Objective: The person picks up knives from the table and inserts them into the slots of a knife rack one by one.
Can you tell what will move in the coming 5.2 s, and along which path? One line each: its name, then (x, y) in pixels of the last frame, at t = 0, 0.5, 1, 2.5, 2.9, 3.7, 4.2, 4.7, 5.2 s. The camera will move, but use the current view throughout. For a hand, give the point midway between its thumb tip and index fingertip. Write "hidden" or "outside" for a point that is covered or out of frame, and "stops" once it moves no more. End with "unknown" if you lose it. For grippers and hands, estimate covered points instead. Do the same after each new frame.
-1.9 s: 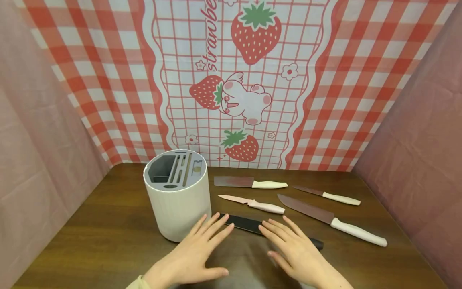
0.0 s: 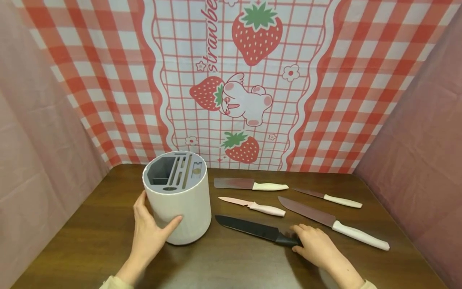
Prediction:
black chef's knife: (269, 232) (269, 232) (270, 233) (271, 221) (272, 217) (271, 210) (270, 207) (268, 205) (266, 203)
right hand: (294, 239) (299, 246) (299, 245) (302, 220) (308, 209) (306, 200) (303, 192) (299, 187) (293, 180)

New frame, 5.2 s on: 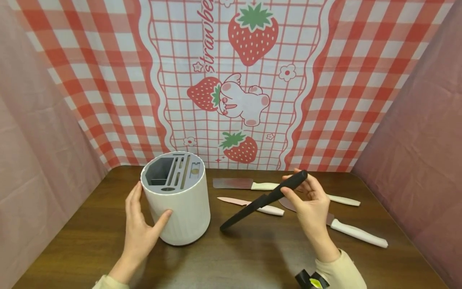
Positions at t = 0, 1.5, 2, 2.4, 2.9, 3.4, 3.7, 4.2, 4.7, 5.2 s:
black chef's knife: (262, 201) (259, 201) (256, 201) (251, 202) (251, 199) (251, 202) (251, 204) (249, 204) (245, 203) (228, 192)
left hand: (162, 196) (202, 191) (230, 197) (250, 193) (261, 191) (260, 187) (260, 186) (258, 184) (254, 183) (234, 170)
right hand: (291, 179) (275, 166) (265, 164) (258, 165) (258, 166) (258, 166) (257, 166) (266, 166) (276, 173) (285, 177)

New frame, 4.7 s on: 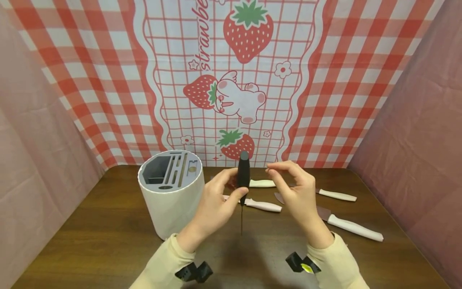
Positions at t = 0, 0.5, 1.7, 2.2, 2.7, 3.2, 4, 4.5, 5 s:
black chef's knife: (243, 199) (225, 189) (194, 167) (173, 156) (148, 149) (130, 148) (133, 152) (146, 150) (152, 150)
left hand: (251, 180) (231, 167) (187, 152) (162, 145) (133, 141) (109, 140) (111, 142) (130, 136) (142, 135)
right hand: (273, 169) (282, 173) (305, 186) (312, 193) (320, 197) (327, 203) (335, 208) (339, 211) (341, 218)

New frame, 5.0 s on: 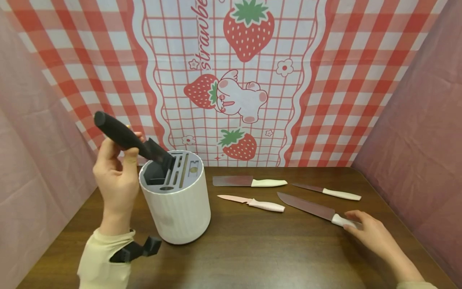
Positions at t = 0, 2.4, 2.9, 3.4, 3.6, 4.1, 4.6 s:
black chef's knife: (152, 151) (170, 163) stops
left hand: (141, 136) (174, 144) stops
right hand: (346, 218) (366, 229) (368, 231) unknown

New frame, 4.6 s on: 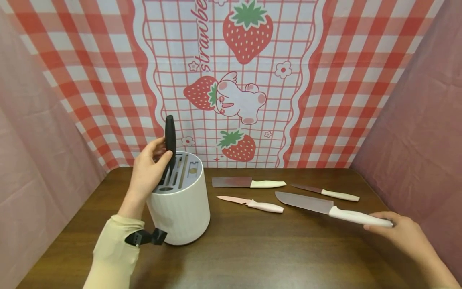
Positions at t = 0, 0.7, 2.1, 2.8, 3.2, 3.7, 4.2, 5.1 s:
large white-handled chef's knife: (328, 209) (328, 204) (323, 190) (323, 186) (323, 189) (322, 195) (315, 201) (290, 206)
left hand: (174, 144) (173, 144) (171, 145) (178, 147) (186, 150) (197, 154) (206, 159) (223, 168)
right hand: (371, 219) (370, 211) (359, 184) (352, 176) (349, 174) (345, 171) (333, 170) (301, 167)

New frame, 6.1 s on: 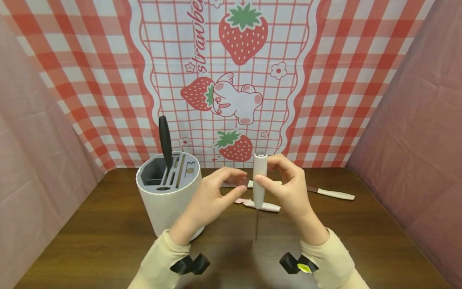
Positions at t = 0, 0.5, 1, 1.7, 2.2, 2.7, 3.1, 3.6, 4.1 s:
large white-handled chef's knife: (258, 206) (245, 207) (245, 209) (238, 204) (227, 196) (219, 187) (213, 180) (197, 167) (178, 163)
left hand: (250, 182) (255, 187) (255, 188) (246, 183) (230, 175) (219, 169) (211, 166) (189, 161) (163, 160)
right hand: (262, 170) (251, 173) (255, 171) (264, 169) (274, 173) (280, 178) (282, 181) (281, 186) (283, 190)

